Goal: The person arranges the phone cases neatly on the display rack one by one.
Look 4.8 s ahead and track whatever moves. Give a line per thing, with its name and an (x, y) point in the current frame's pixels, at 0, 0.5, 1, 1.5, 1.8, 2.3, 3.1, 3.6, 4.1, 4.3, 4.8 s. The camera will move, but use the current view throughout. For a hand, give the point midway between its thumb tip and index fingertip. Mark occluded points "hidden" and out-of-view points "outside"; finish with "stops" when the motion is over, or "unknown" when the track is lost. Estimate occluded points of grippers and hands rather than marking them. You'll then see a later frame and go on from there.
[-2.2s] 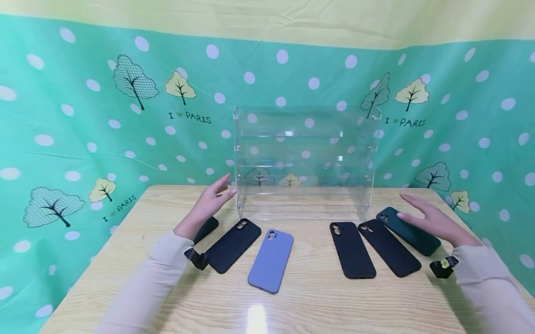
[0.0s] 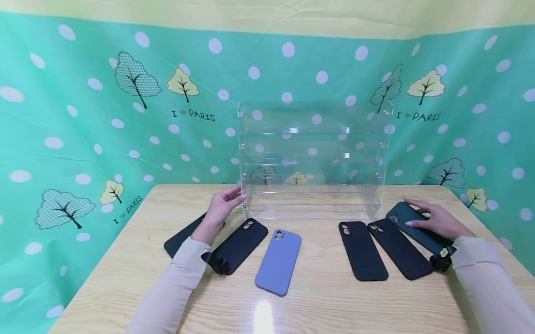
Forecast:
dark green phone case: (420, 228) (423, 225) (430, 208) (437, 164) (423, 130) (402, 87) (331, 62) (308, 69) (283, 94) (282, 95) (286, 99)
right hand: (405, 211) (415, 202) (428, 184) (447, 140) (440, 105) (426, 60) (351, 48) (326, 56) (294, 70) (292, 74) (297, 79)

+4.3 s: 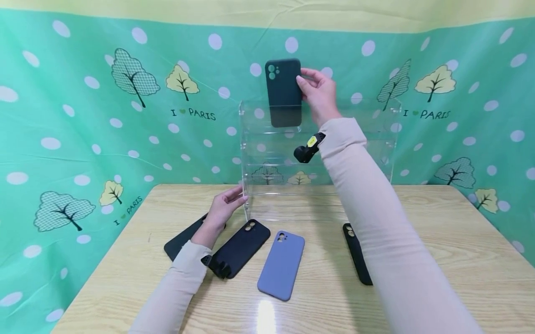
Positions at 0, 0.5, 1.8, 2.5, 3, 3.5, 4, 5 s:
right hand: (295, 70) (300, 75) (363, 115) (385, 163) (396, 197) (403, 218) (394, 226) (389, 233)

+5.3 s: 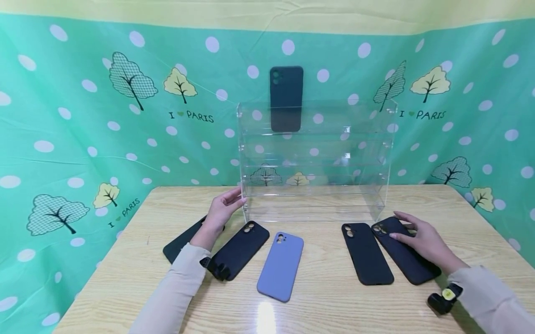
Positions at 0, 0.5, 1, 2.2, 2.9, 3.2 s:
black phone case with square camera cutout: (405, 250) (416, 246) (422, 231) (401, 130) (388, 62) (381, 50)
right hand: (392, 224) (413, 215) (427, 199) (420, 95) (419, 24) (416, 16)

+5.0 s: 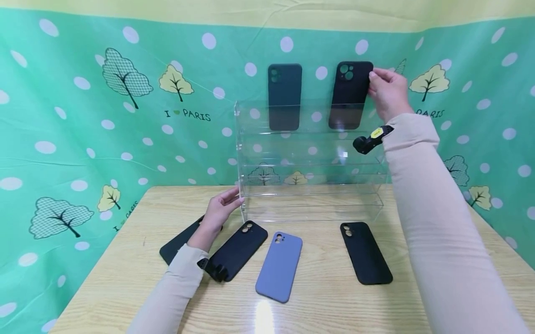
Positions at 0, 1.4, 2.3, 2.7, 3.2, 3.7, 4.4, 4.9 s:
black phone case with oval camera cutout: (366, 252) (366, 252) (366, 252) (366, 253) (363, 254) (360, 246) (350, 239) (327, 198)
right hand: (371, 66) (378, 152) (366, 223) (360, 232) (352, 235) (350, 221) (348, 209) (334, 171)

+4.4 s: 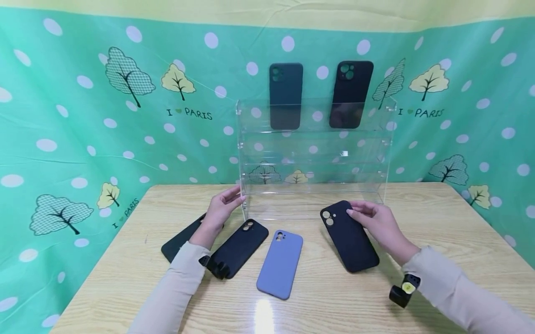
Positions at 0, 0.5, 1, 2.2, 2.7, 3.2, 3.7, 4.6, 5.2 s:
black phone case with oval camera cutout: (349, 237) (327, 196) (306, 144) (285, 124) (285, 133) stops
right hand: (348, 207) (334, 169) (318, 114) (293, 97) (294, 109) (295, 115) (322, 135) (396, 184) (382, 188)

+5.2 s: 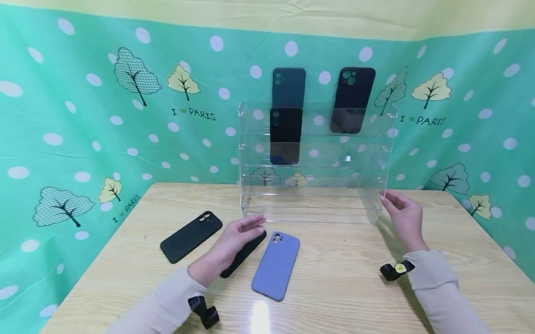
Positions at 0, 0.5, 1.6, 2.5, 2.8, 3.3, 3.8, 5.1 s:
lavender blue phone case: (276, 265) (276, 265) (280, 267) (282, 275) (280, 277) (288, 258) (315, 205) (352, 122)
left hand: (259, 224) (275, 243) (280, 249) (289, 250) (289, 245) (296, 226) (313, 169) (342, 94)

